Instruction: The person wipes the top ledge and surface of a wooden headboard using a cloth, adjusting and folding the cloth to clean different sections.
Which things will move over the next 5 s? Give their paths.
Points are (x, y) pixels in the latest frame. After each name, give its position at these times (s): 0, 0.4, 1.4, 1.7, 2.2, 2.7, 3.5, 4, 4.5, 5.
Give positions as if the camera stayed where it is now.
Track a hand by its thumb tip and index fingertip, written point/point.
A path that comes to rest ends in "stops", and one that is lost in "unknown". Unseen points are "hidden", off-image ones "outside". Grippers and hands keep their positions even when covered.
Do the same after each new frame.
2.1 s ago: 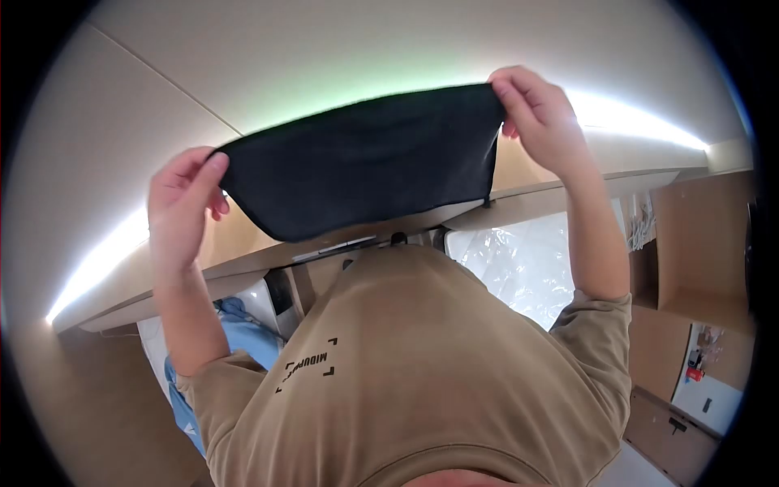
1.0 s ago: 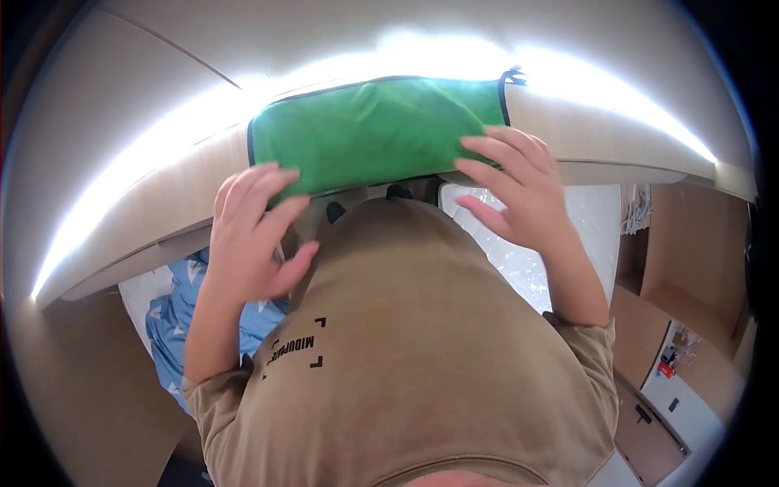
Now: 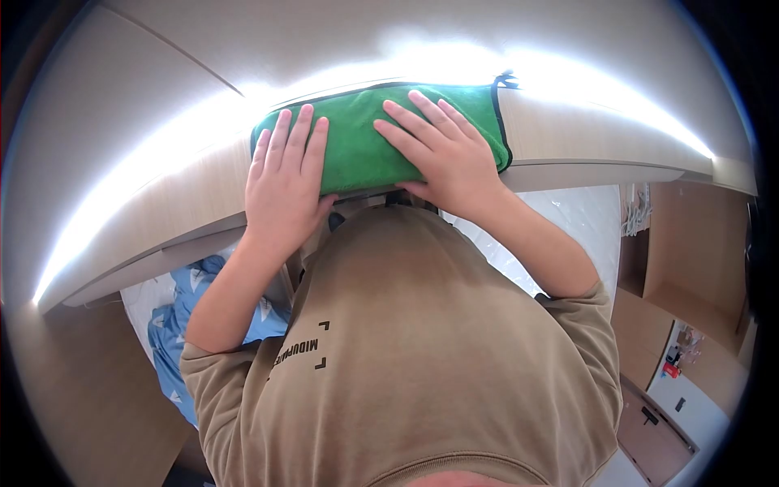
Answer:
green and dark gray cloth: (363, 136) (379, 138) (322, 167) (312, 167) (322, 179) (310, 183) (304, 180) (300, 199) (362, 193) (398, 111)
left hand: (330, 193)/(323, 119) (266, 240)/(249, 227) (271, 225)/(277, 202) (301, 220)/(281, 205) (307, 224)/(296, 211) (307, 228)/(292, 207) (288, 235)/(275, 228) (271, 248)/(266, 234) (280, 190)/(286, 163) (294, 129)/(322, 94)
right hand: (405, 181)/(382, 127) (520, 165)/(529, 154) (328, 198)/(317, 121) (310, 159)/(287, 145) (274, 164)/(300, 154) (254, 173)/(268, 162) (292, 130)/(294, 112) (284, 165)/(293, 142) (434, 142)/(434, 124) (498, 120)/(494, 103)

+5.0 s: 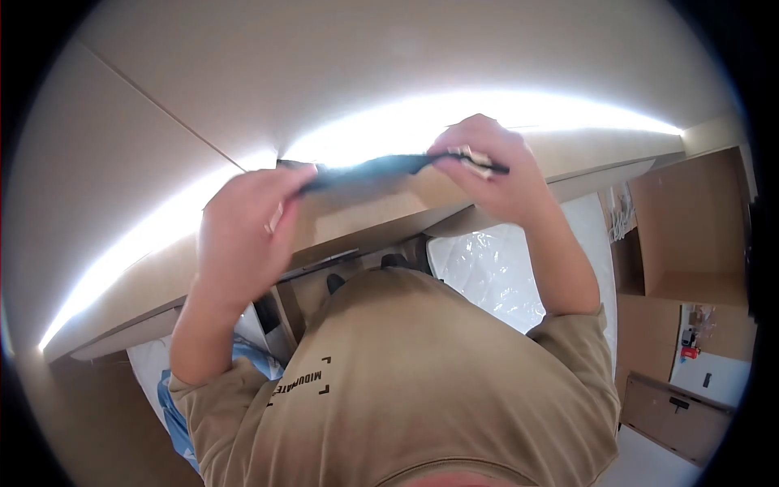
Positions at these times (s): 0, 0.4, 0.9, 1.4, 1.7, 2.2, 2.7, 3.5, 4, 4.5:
green and dark gray cloth: (368, 173) (366, 206) (362, 190) (369, 181) (479, 155) (539, 149) (590, 139) (564, 144) (289, 215) (553, 145)
left hand: (293, 194)/(311, 168) (321, 252)/(330, 237) (330, 253)/(341, 236) (319, 225)/(305, 181) (313, 224)/(300, 200) (292, 215)/(285, 208) (276, 218)/(272, 209) (315, 225)/(305, 216) (277, 297)/(277, 291) (285, 233)/(285, 236)
right hand: (444, 166)/(437, 153) (447, 216)/(435, 207) (441, 217)/(435, 205) (340, 214)/(327, 172) (464, 172)/(454, 133) (521, 160)/(519, 131) (585, 147)/(579, 123) (548, 137)/(561, 130) (257, 252)/(239, 211) (548, 147)/(546, 123)

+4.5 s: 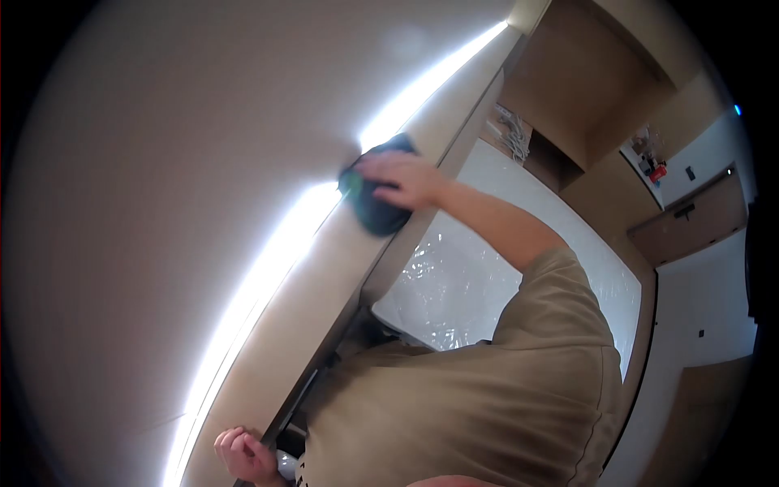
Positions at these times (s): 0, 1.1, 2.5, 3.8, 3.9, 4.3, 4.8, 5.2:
green and dark gray cloth: (381, 185) (314, 288) (260, 375) (286, 329) (260, 369) outside outside (195, 479)
left hand: (243, 434)/(245, 434) (267, 436)/(266, 440) (301, 450)/(289, 448) (286, 460)/(279, 464) (269, 475)/(264, 479) outside outside outside
right hand: (378, 193)/(361, 170) (290, 306)/(301, 275) (275, 388)/(233, 380) (302, 332)/(261, 335) (275, 373)/(238, 376) outside outside outside/(197, 486)

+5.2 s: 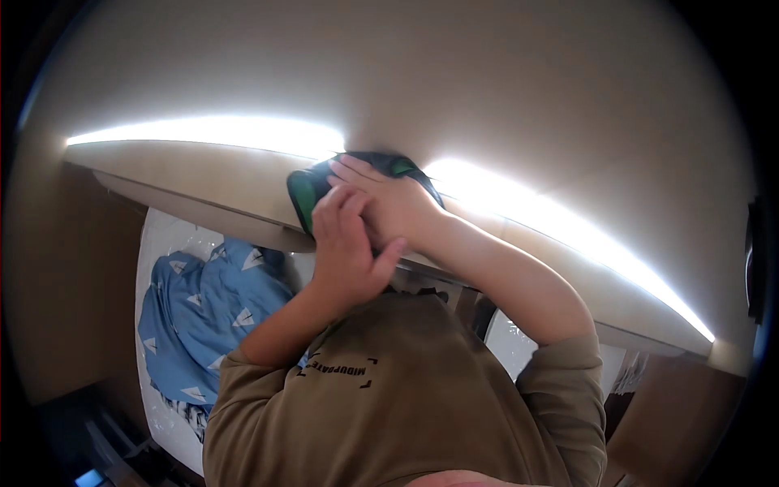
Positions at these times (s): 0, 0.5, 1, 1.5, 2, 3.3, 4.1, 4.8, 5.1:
green and dark gray cloth: (359, 189) (397, 205) (148, 152) (184, 165) (150, 152) (130, 146) (253, 170) (302, 168) (298, 161)
left hand: (394, 244)/(365, 195) (449, 245)/(424, 199) (167, 139)/(154, 149) (203, 189)/(202, 159) (155, 156)/(147, 142) (138, 139)/(130, 143) (264, 202)/(271, 163) (310, 211)/(314, 188) (283, 180)/(283, 159)
right hand: (357, 216)/(339, 190) (501, 276)/(490, 266) (498, 249)/(494, 240) (500, 250)/(496, 242) (490, 247)/(489, 238) (491, 248)/(491, 244) (491, 247)/(488, 246) (485, 246)/(486, 249) (480, 256)/(485, 247)

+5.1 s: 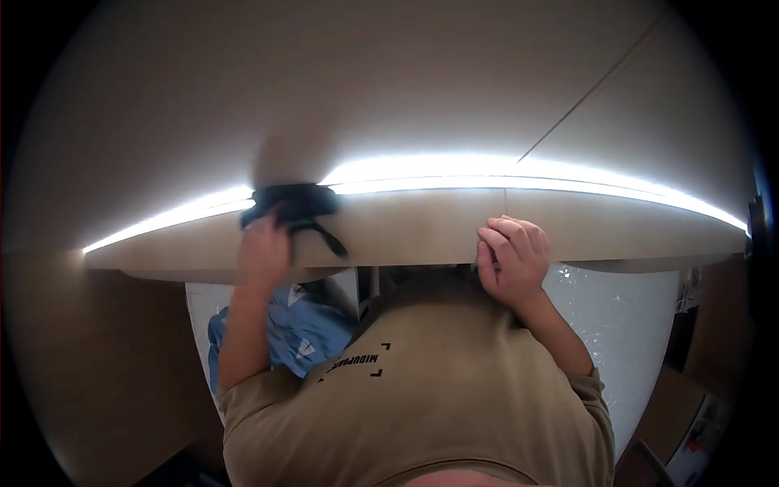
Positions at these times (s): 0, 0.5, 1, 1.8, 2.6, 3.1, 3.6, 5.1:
green and dark gray cloth: (288, 207) (451, 211) (283, 221) (622, 218) (651, 217) (722, 229) (693, 231) (712, 223)
left hand: (282, 230)/(274, 210) (431, 264)/(455, 222) (310, 243)/(297, 236) (375, 253)/(373, 236) (380, 249)/(375, 238) (533, 255)/(533, 247) (573, 228)/(569, 219) (600, 234)/(594, 234)
right hand: (487, 241)/(488, 232) (486, 247)/(490, 235) (486, 247)/(489, 235) (605, 228)/(616, 216) (646, 227)/(653, 218) (719, 218)/(718, 219) (687, 243)/(692, 229) (709, 224)/(705, 229)

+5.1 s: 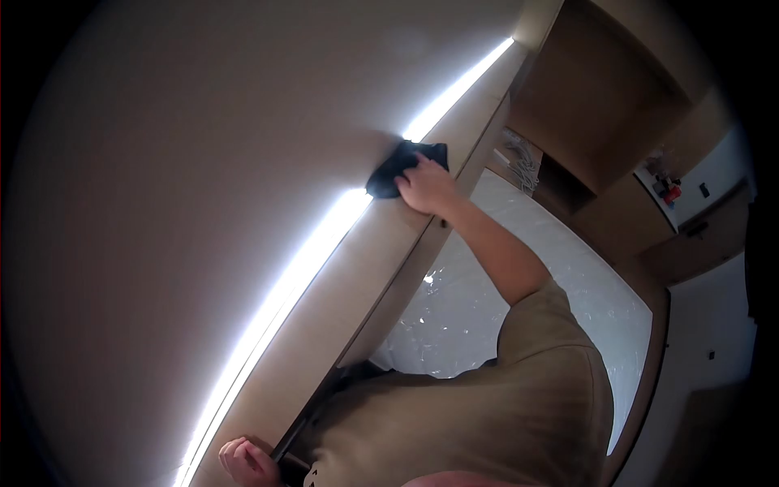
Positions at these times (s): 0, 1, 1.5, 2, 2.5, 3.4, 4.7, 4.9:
green and dark gray cloth: (405, 167) (449, 119) (412, 170) (454, 113) (402, 176) (416, 157) outside outside
left hand: (246, 444)/(248, 445) (251, 441)/(248, 448) (256, 445)/(254, 450) (247, 444)/(247, 443) (244, 443)/(245, 442) (256, 455)/(259, 457) outside outside
right hand: (398, 179)/(410, 180) (432, 125)/(442, 122) (410, 185)/(421, 182) (436, 117)/(445, 119) (399, 202)/(412, 195) (397, 172)/(414, 161) outside outside

